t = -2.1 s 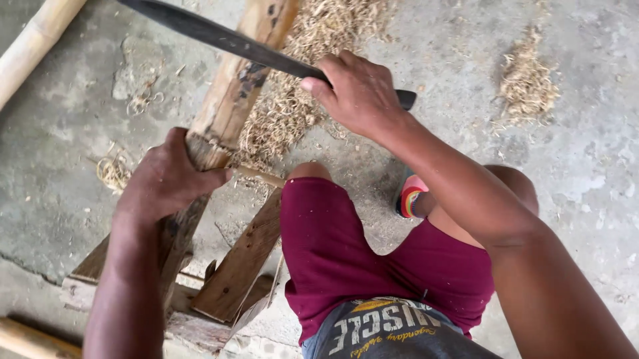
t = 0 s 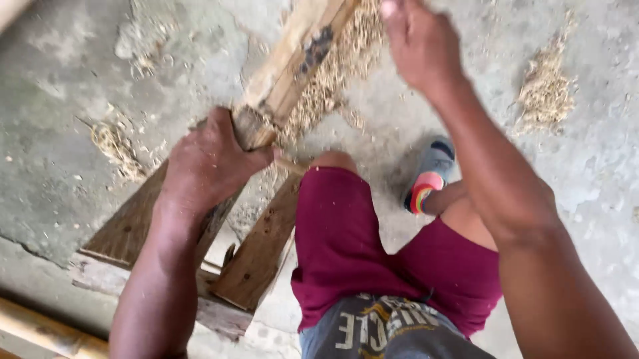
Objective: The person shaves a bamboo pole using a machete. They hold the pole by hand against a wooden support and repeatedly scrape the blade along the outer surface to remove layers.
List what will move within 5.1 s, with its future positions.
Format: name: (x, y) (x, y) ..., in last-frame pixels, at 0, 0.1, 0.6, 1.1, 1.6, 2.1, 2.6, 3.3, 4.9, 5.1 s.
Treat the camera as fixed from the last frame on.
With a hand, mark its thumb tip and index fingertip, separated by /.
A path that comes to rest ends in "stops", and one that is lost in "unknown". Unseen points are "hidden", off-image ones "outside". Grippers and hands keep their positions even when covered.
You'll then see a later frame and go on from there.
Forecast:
black machete: hidden (272, 43) (281, 61) (269, 87) hidden hidden hidden (307, 19) hidden (294, 31)
thick bamboo pole with a dark patch: (281, 84) (278, 72) (276, 70) (277, 59) (265, 69) (271, 78) (269, 77) (267, 80) (276, 80) (272, 78)
right hand: (381, 16)/(390, 24) (338, 86)/(349, 91) (344, 82)/(367, 85) (339, 98)/(359, 101) outside outside outside (330, 41)/(361, 58) (381, 33)/(388, 38) (355, 63)/(371, 70)

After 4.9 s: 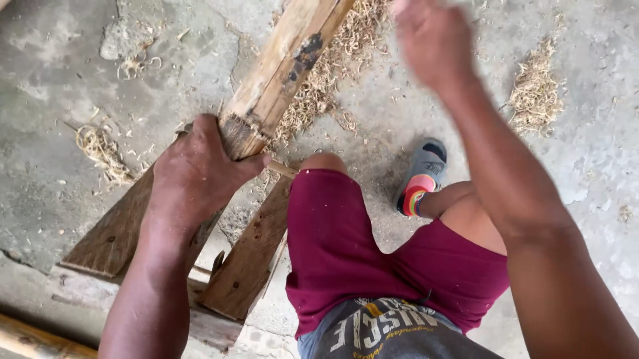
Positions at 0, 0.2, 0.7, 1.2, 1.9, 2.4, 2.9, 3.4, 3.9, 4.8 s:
black machete: hidden (288, 37) hidden hidden hidden (463, 65) (417, 19) outside (302, 48) outside
thick bamboo pole with a dark patch: (270, 86) (266, 83) (269, 80) (271, 82) (262, 85) (266, 84) (265, 98) (271, 93) (279, 97) (284, 90)
left hand: (264, 164)/(216, 147) (262, 165)/(211, 145) (264, 163)/(214, 149) (266, 162)/(215, 144) (261, 170)/(213, 152) (259, 165)/(214, 146) (255, 171)/(211, 154) (267, 172)/(221, 157) (270, 183)/(219, 156) (276, 172)/(229, 145)
right hand: (375, 42)/(382, 47) (350, 71)/(365, 77) outside/(392, 2) outside (377, 19)/(387, 30) outside outside/(412, 4) (379, 10)/(381, 17) (344, 88)/(359, 92) (360, 47)/(366, 52)

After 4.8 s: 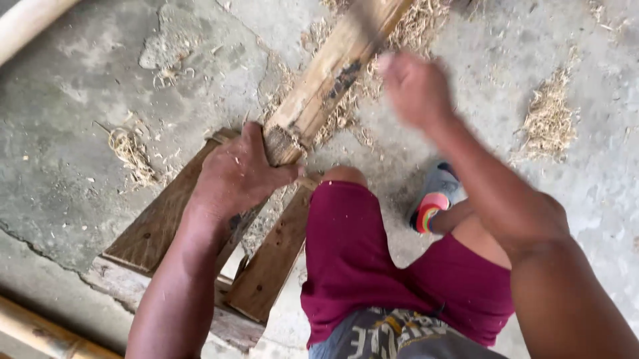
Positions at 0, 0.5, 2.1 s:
black machete: (365, 22) (299, 81) (330, 56)
thick bamboo pole with a dark patch: (313, 102) (312, 87) (303, 97)
left hand: (300, 177)/(257, 150) (296, 165)/(255, 134) (294, 174)/(254, 154)
right hand: (383, 67)/(387, 72) (341, 117)/(361, 127) (364, 76)/(369, 86)

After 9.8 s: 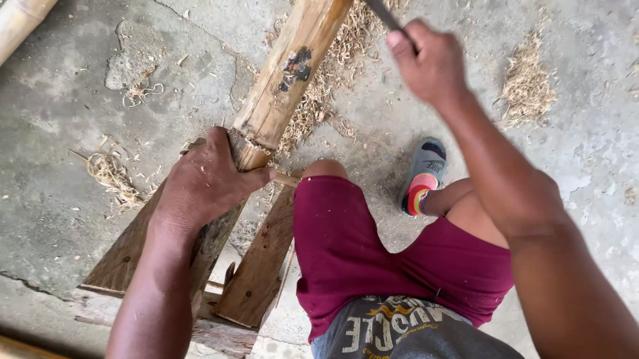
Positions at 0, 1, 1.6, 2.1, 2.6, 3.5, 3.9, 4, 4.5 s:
black machete: (377, 9) (381, 8) (324, 81) (390, 7) (357, 13) (354, 27) (330, 68) (344, 62) (400, 23)
right hand: (384, 47)/(396, 57) (386, 46)/(400, 62) (371, 78)/(390, 86) (393, 51)/(404, 59) (381, 63)/(397, 72) (392, 63)/(408, 68) (368, 80)/(392, 85) (379, 67)/(396, 75) (395, 49)/(410, 64)

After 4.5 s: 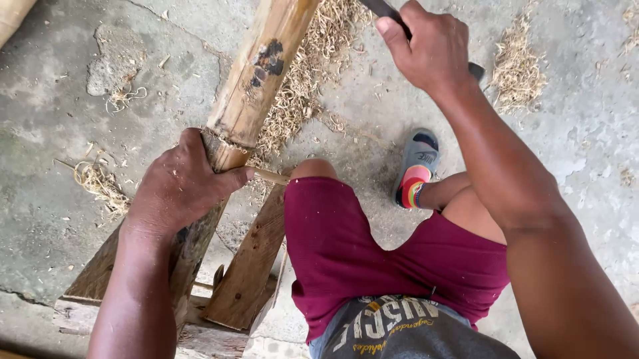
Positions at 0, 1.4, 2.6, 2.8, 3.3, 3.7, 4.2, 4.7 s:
black machete: (377, 7) (326, 54) (370, 7) (330, 23) (316, 27) (318, 24) (490, 48) (494, 56)
right hand: (374, 35)/(392, 50) (366, 53)/(394, 57) (376, 28)/(396, 32) (364, 43)/(389, 46) (365, 40)/(388, 42) (365, 35)/(392, 41) (373, 24)/(392, 30) (380, 15)/(397, 24)

